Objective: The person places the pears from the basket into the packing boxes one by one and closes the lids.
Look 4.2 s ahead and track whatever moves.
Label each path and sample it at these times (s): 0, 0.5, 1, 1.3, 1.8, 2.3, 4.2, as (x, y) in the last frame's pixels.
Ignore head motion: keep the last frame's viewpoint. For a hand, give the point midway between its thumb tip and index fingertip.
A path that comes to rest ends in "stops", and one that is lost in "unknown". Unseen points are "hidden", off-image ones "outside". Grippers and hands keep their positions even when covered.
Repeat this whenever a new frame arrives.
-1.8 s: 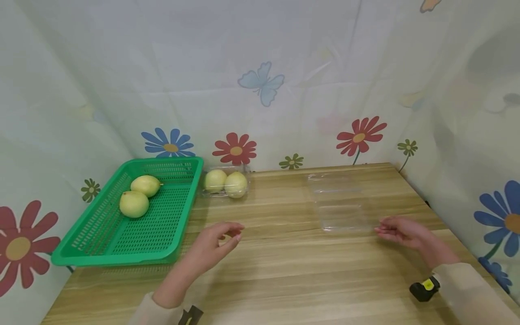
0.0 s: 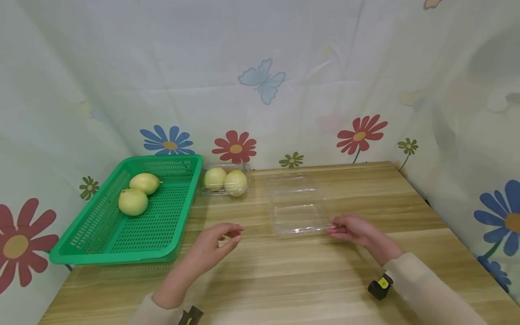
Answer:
clear plastic clamshell box: (296, 205) (287, 204) (282, 204) stops
left hand: (238, 232) (238, 232) (235, 236) (231, 239) (192, 196) (144, 154) unknown
right hand: (322, 220) (313, 220) (305, 220) stops

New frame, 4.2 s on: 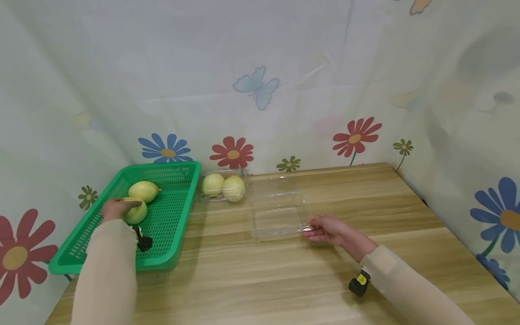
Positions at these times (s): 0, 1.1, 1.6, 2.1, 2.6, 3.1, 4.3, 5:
round yellow pear: hidden (135, 211) (138, 208) (129, 196) (128, 181) (136, 167) (188, 151) (230, 159)

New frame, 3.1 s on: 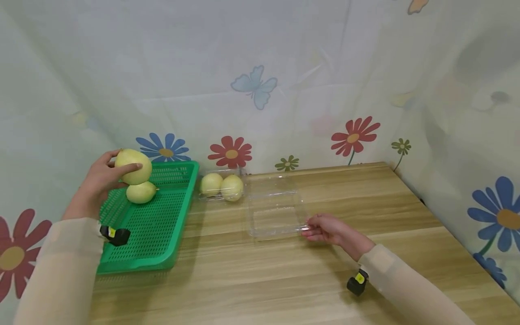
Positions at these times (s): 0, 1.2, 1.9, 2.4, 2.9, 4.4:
round yellow pear: (133, 167) (185, 151) (228, 159) (244, 164) (258, 175) (283, 205)
left hand: (129, 156) (185, 144) (226, 152) (240, 158) (253, 167) (278, 196)

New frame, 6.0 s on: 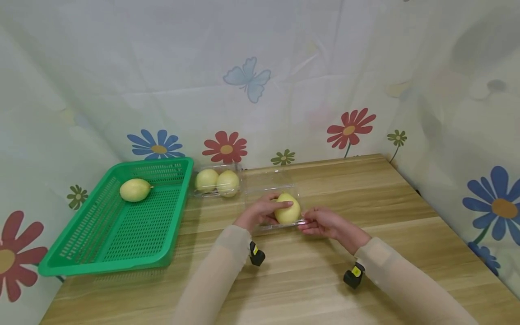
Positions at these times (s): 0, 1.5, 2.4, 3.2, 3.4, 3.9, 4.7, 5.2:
left hand: (283, 199) (268, 194) (242, 156) (183, 137) (171, 138) (141, 150) (138, 182) (138, 187)

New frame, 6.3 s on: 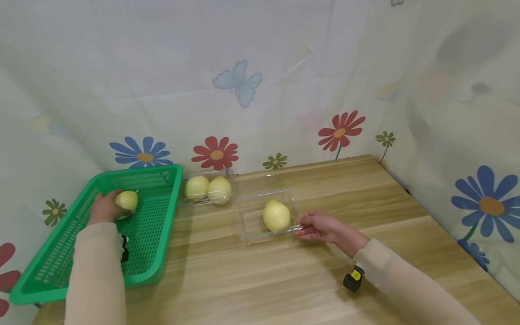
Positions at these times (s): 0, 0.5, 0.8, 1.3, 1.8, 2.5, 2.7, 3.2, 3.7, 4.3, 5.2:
oval yellow pear: (126, 202) (126, 203) (126, 202) (116, 188) (112, 175) (122, 168) (125, 167) (133, 165) (151, 164) (178, 167) (221, 174)
left hand: (124, 201) (125, 201) (126, 200) (117, 186) (115, 169) (123, 160) (126, 158) (134, 156) (150, 155) (175, 158) (216, 167)

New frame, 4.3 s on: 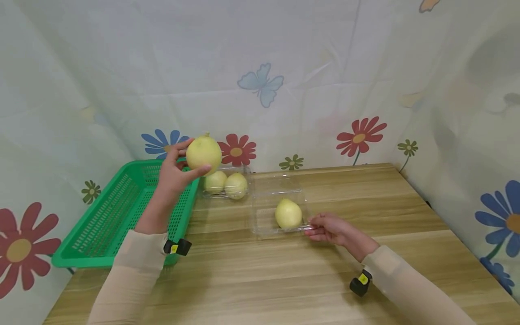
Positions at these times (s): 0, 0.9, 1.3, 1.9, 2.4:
oval yellow pear: (204, 155) (240, 166) (245, 173) (252, 185) (257, 192)
left hand: (198, 151) (235, 163) (239, 170) (247, 182) (253, 188)

